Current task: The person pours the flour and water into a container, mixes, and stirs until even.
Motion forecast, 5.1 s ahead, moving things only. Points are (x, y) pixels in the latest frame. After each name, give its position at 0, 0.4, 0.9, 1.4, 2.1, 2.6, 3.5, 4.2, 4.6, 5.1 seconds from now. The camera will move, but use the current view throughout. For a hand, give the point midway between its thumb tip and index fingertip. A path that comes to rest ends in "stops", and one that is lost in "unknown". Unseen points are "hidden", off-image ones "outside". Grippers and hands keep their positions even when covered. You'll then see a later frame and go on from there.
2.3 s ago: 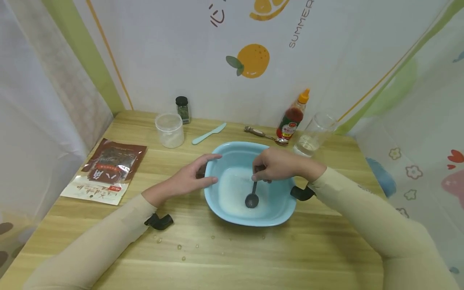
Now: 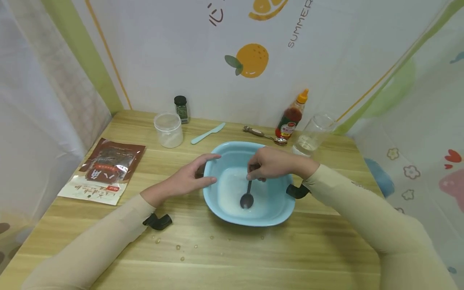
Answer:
dark plastic spoon: (249, 191) (254, 167) (243, 168) (244, 169) (241, 174) (238, 168) (234, 174) (238, 190) (249, 164) (250, 178)
right hand: (250, 176) (257, 159) (247, 161) (248, 164) (245, 168) (241, 164) (238, 167) (242, 179) (252, 159) (252, 172)

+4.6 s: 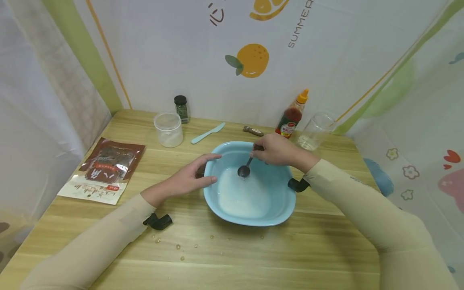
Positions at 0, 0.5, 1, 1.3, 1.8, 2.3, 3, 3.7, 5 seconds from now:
dark plastic spoon: (249, 164) (250, 178) (259, 173) (255, 175) (246, 179) (251, 178) (242, 176) (251, 179) (254, 161)
right hand: (252, 159) (252, 172) (261, 166) (259, 169) (250, 172) (255, 170) (248, 169) (254, 168) (256, 158)

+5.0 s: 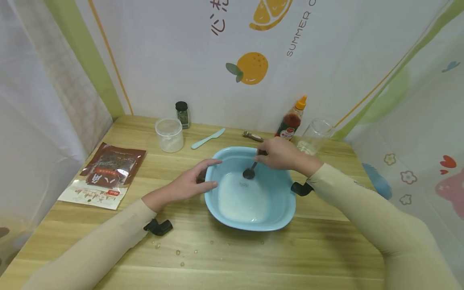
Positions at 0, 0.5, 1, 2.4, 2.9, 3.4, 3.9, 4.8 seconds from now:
dark plastic spoon: (254, 166) (262, 179) (263, 184) (253, 182) (254, 182) (258, 189) (252, 193) (239, 193)
right hand: (255, 163) (264, 170) (265, 174) (255, 178) (255, 178) (258, 182) (250, 185) (240, 182)

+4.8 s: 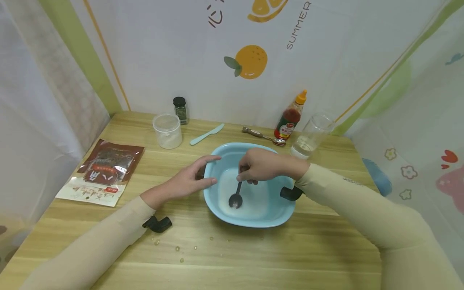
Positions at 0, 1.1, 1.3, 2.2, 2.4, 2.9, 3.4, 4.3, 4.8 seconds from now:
dark plastic spoon: (239, 190) (229, 189) (231, 170) (263, 176) (255, 183) (252, 180) (247, 182) (250, 183) (261, 177)
right hand: (239, 179) (230, 178) (234, 164) (264, 170) (259, 174) (254, 174) (251, 170) (253, 173) (261, 169)

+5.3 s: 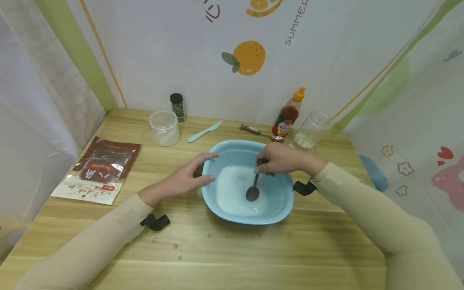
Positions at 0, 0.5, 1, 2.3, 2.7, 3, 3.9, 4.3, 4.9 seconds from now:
dark plastic spoon: (256, 183) (255, 173) (253, 181) (235, 185) (241, 159) (235, 179) (235, 186) (240, 157) (236, 161)
right hand: (259, 172) (258, 166) (257, 169) (238, 174) (243, 154) (240, 169) (235, 174) (243, 152) (241, 158)

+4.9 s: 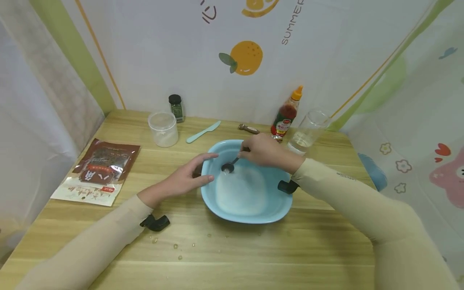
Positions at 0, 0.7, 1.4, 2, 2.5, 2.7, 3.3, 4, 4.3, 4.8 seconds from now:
dark plastic spoon: (235, 161) (254, 177) (264, 174) (255, 183) (253, 170) (241, 162) (257, 171) (244, 193) (239, 178) (240, 181)
right hand: (239, 157) (255, 170) (266, 167) (260, 172) (258, 164) (247, 158) (262, 167) (248, 182) (244, 173) (243, 173)

